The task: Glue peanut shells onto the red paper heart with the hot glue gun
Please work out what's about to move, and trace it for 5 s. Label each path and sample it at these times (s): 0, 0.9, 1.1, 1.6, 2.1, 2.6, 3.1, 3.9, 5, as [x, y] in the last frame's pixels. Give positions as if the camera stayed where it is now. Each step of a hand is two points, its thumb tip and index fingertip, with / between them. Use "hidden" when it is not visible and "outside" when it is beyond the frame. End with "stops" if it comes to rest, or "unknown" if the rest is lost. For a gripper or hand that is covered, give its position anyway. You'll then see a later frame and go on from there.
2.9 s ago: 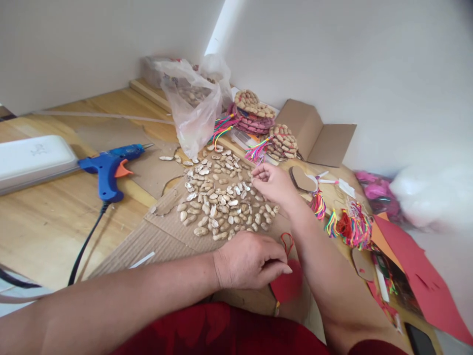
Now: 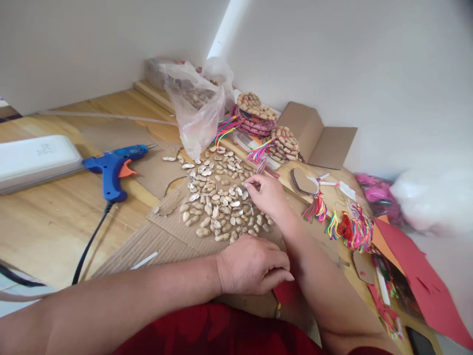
right hand: [245, 184]/[243, 187] [247, 185]/[244, 184] [251, 190]/[245, 188] [255, 192]/[251, 190] [251, 192]/[247, 191] [252, 187]/[249, 188] [253, 188]/[245, 188] [243, 187]/[240, 189] [237, 190]/[232, 189]

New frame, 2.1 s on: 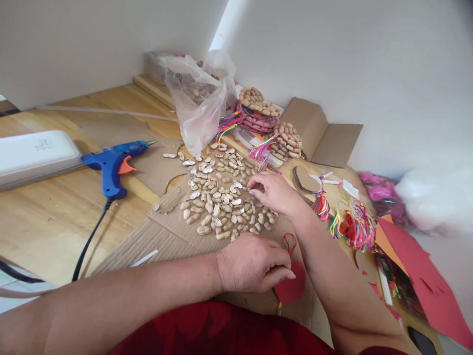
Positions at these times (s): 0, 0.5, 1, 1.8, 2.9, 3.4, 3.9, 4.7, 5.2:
right hand: [253, 190]/[249, 189] [254, 185]/[251, 186] [255, 186]/[247, 186] [245, 185]/[242, 187] [239, 188]/[233, 187] [230, 176]/[225, 173] [212, 161]/[208, 162] [244, 202]/[239, 202] [236, 185]/[233, 185]

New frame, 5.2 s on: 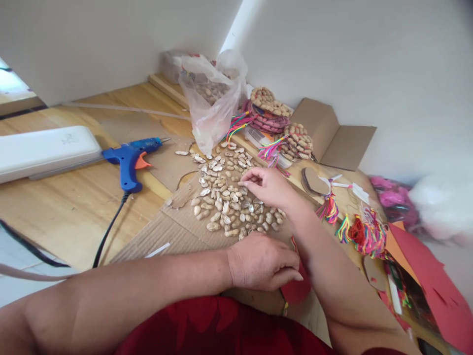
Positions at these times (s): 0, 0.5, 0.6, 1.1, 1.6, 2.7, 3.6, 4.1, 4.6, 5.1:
right hand: [245, 183]/[242, 184] [247, 180]/[244, 181] [248, 182]/[245, 182] [247, 191]/[243, 191] [245, 187]/[243, 187] [265, 196]/[261, 195] [262, 192]/[259, 193] [261, 194]/[258, 192] [261, 193]/[258, 192] [252, 203]/[244, 200]

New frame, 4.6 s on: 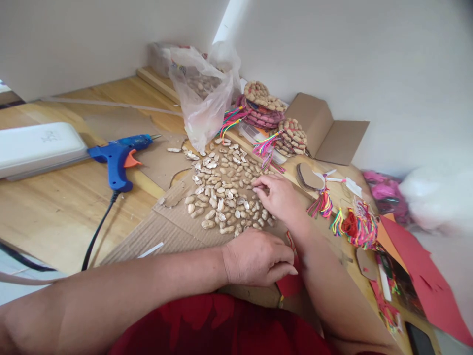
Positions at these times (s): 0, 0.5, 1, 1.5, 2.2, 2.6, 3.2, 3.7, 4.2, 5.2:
right hand: [257, 189]/[253, 188] [247, 199]/[239, 196] [242, 193]/[238, 195] [253, 189]/[252, 195] [256, 191]/[254, 192] [252, 209]/[249, 202] [250, 208]/[246, 203] [254, 197]/[252, 197] [252, 202]/[249, 203] [252, 192]/[252, 195]

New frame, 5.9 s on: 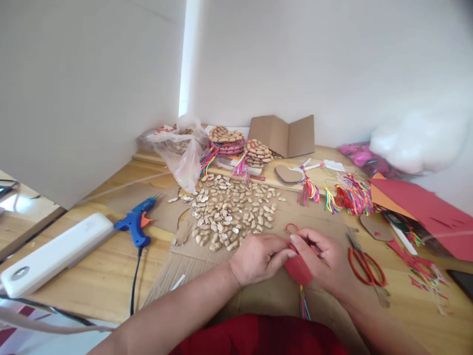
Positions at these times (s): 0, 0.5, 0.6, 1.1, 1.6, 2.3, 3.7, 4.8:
peanut shell half: [293, 237] [296, 243] [296, 242] [313, 236] [311, 230] [307, 229] stops
left hand: [295, 255]/[287, 259] [276, 232]/[283, 227] [275, 230]/[280, 225] [224, 188]/[225, 179] [225, 203]/[231, 203] [239, 209]/[240, 212] [235, 210]/[238, 207] [238, 208]/[241, 206]
right hand: [293, 238]/[293, 249] [298, 245]/[294, 239] [299, 246]/[294, 240] [314, 237]/[305, 246] [311, 230]/[306, 241] [308, 228]/[303, 240] stops

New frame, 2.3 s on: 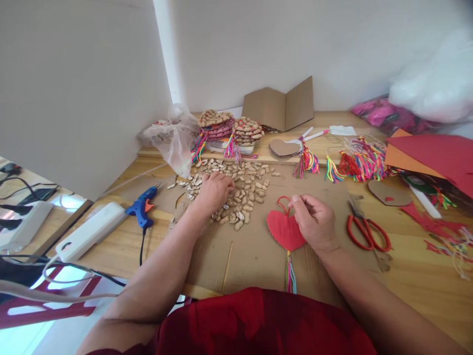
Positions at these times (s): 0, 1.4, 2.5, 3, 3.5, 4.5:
left hand: [230, 187]/[231, 190] [226, 188]/[229, 186] [229, 187]/[232, 185] [229, 188]/[233, 188] [238, 206]/[241, 208] [227, 218]/[232, 222]

